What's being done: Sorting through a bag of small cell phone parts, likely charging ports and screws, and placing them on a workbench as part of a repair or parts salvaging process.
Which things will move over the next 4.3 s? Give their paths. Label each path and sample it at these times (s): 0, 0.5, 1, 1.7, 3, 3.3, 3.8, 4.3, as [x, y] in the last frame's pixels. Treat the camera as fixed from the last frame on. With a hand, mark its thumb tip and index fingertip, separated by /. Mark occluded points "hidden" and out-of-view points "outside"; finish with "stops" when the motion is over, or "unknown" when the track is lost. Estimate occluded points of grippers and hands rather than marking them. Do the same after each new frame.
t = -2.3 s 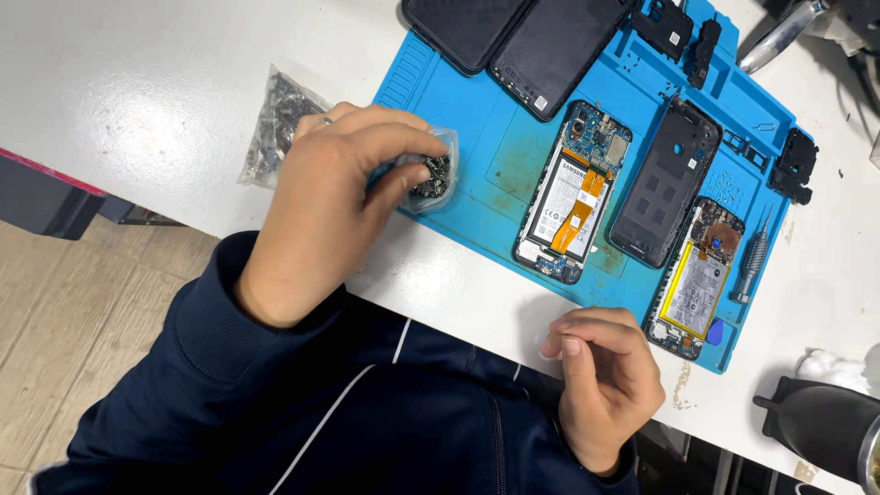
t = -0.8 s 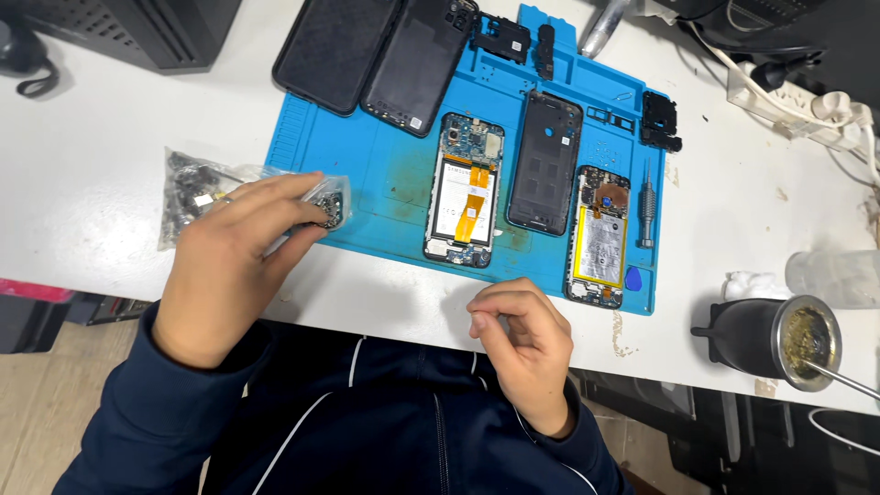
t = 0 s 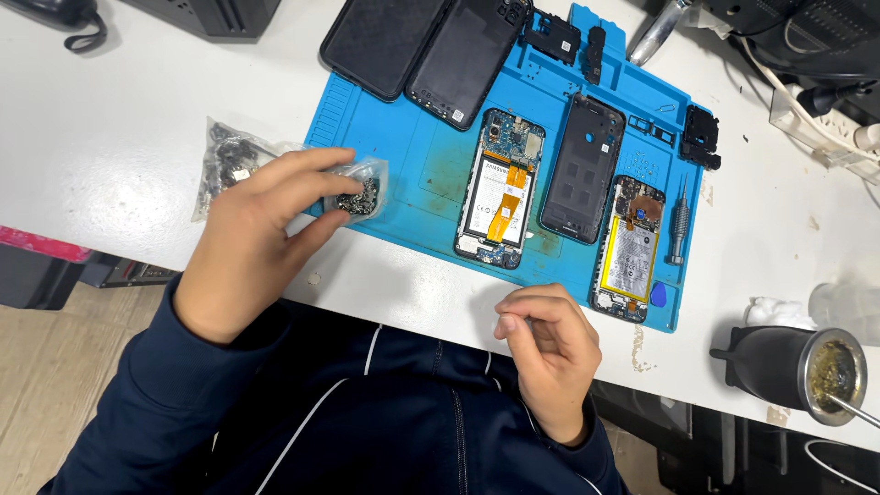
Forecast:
small clear plastic bag of screws: [357, 191] [355, 193] [364, 194] [369, 194] stops
tiny screw: hidden hidden hidden hidden [353, 191] [355, 179] [337, 166] [371, 195]
left hand: [346, 214]/[355, 187] [342, 211]/[334, 209] [346, 198]/[345, 216] [352, 198]/[359, 211] [349, 191]/[354, 197] [350, 176]/[354, 182] [334, 165]/[336, 181] [371, 195]/[358, 182]

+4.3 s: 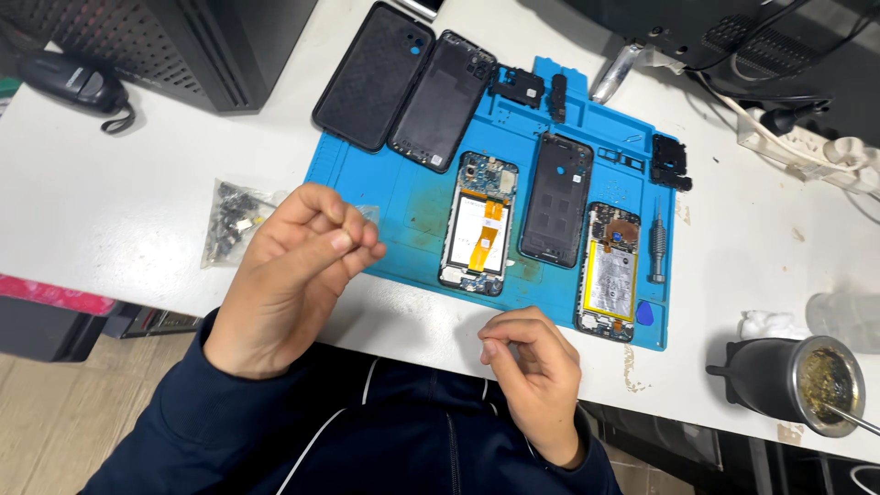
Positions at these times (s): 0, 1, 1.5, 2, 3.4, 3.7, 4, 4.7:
left hand: [349, 234]/[338, 224] [442, 367]/[463, 376] [564, 265]/[582, 265] [619, 176]/[628, 185] [615, 183]/[635, 189] [609, 171]/[620, 197] [599, 176]/[603, 194] [603, 184]/[605, 201]
right hand: [490, 337]/[486, 338] [489, 338]/[486, 338] [540, 327]/[537, 327] [610, 352]/[600, 350] [586, 368]/[581, 367] [579, 370]/[576, 371] [587, 364]/[579, 368] [590, 363]/[580, 366]

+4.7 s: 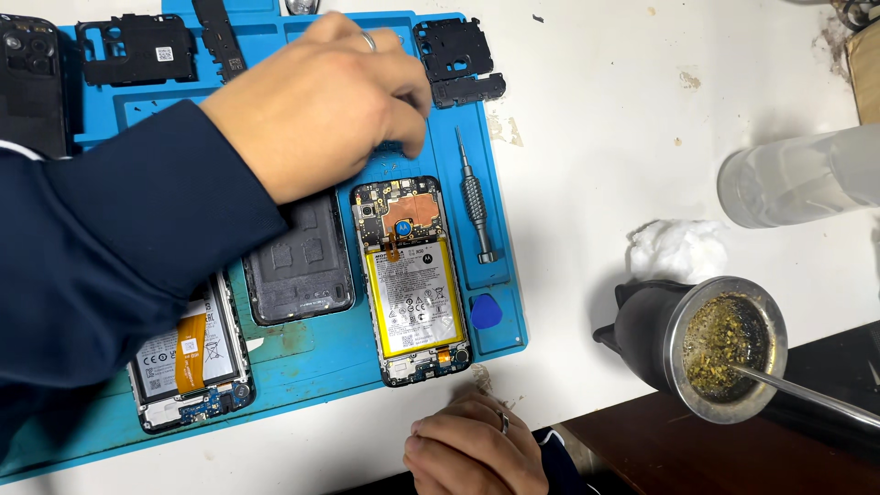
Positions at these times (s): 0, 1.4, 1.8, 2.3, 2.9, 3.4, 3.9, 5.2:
left hand: [392, 130]/[403, 157] outside outside outside outside outside outside outside
right hand: [417, 441]/[410, 445] [232, 472]/[241, 464] [244, 473]/[251, 468] [249, 470]/[256, 466] [250, 475]/[257, 469] [249, 475]/[252, 474] [253, 472]/[260, 468] [234, 490]/[234, 490]

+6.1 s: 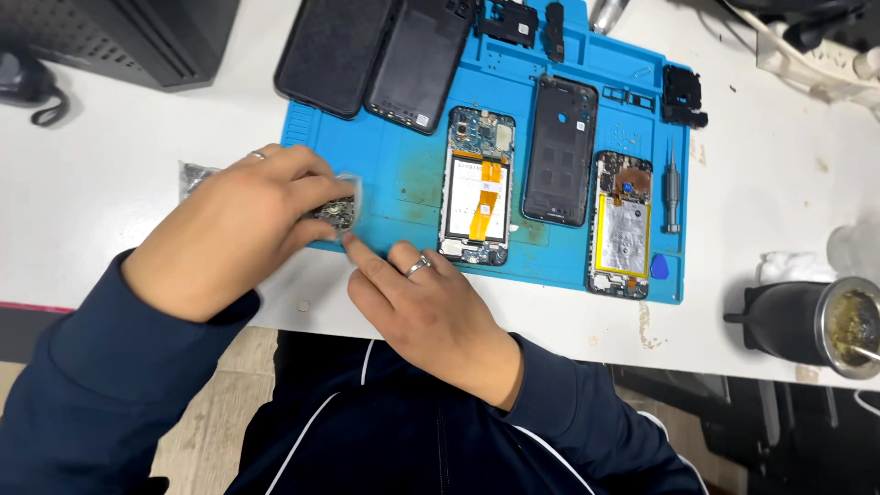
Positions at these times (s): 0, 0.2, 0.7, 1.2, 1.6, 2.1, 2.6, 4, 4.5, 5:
small clear plastic bag of screws: [337, 209] [338, 207] [342, 209] [344, 209] [351, 207] [348, 207] [346, 207] [331, 217] [335, 216] [327, 229]
left hand: [332, 233]/[349, 194] [334, 227]/[352, 194] [327, 231]/[348, 198] [318, 218]/[339, 192] [335, 220]/[327, 210] [464, 247]/[459, 240] [337, 207]/[355, 204] [321, 235]/[313, 203] [306, 230]/[310, 212] [326, 244]/[313, 219]
right hand: [382, 268]/[376, 287] [385, 269]/[380, 291] [378, 272]/[369, 285] [386, 272]/[377, 292] [382, 275]/[374, 292] [460, 320]/[452, 303] [378, 276]/[374, 282] [376, 278]/[369, 284] [377, 277]/[374, 294] [381, 276]/[373, 291]

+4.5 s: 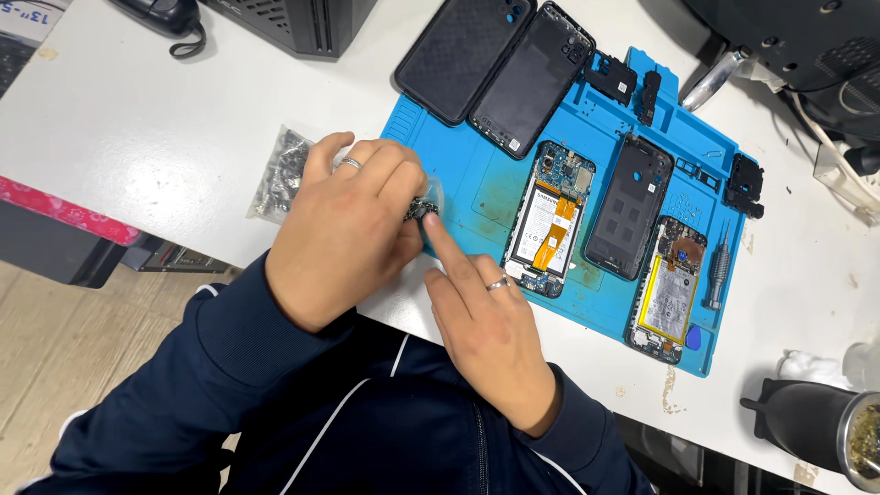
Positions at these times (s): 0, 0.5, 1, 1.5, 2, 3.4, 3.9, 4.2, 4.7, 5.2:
small clear plastic bag of screws: [422, 206] [407, 216] [412, 214] [405, 219] [405, 219] [405, 219] [405, 219] [405, 219] [405, 219] [404, 230]
left hand: [393, 212]/[406, 197] [404, 230]/[403, 203] [402, 219]/[404, 212] [420, 193]/[404, 222] [439, 195]/[432, 196] [460, 213]/[470, 199] [347, 229]/[366, 237] [342, 222]/[354, 219] [342, 227]/[359, 216] [392, 253]/[397, 204]
right hand: [451, 274]/[442, 290] [451, 274]/[440, 287] [446, 281]/[439, 286] [463, 309]/[458, 314] [489, 341]/[480, 346] [528, 338]/[519, 326] [618, 261]/[601, 262] [626, 108]/[615, 115] [624, 106]/[630, 104] [430, 258]/[429, 242]

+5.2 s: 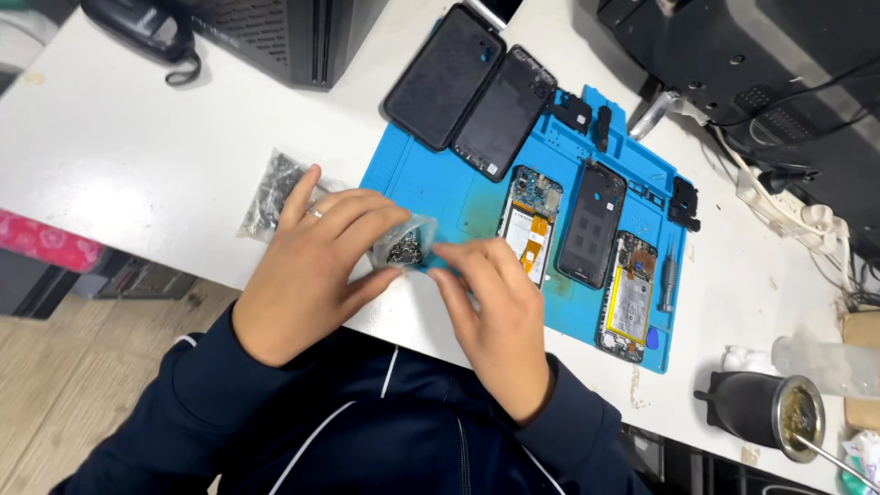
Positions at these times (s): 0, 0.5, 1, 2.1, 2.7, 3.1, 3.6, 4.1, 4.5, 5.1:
small clear plastic bag of screws: [404, 245] [407, 234] [408, 233] [420, 232] [423, 233] [424, 233] [419, 246] stops
left hand: [398, 266]/[404, 220] [396, 245]/[394, 212] [377, 228]/[384, 211] [385, 226]/[396, 224] [397, 230]/[400, 225] [399, 243]/[397, 229] [401, 260]/[397, 231] [392, 244]/[397, 236] [400, 245]/[400, 240] [389, 239]/[393, 232]
right hand: [437, 269]/[436, 254] [423, 241]/[425, 238] [431, 238]/[429, 234] [438, 239]/[439, 233] [439, 241]/[440, 236] [441, 240]/[442, 234] [450, 256]/[448, 251] [443, 252]/[440, 245] stops

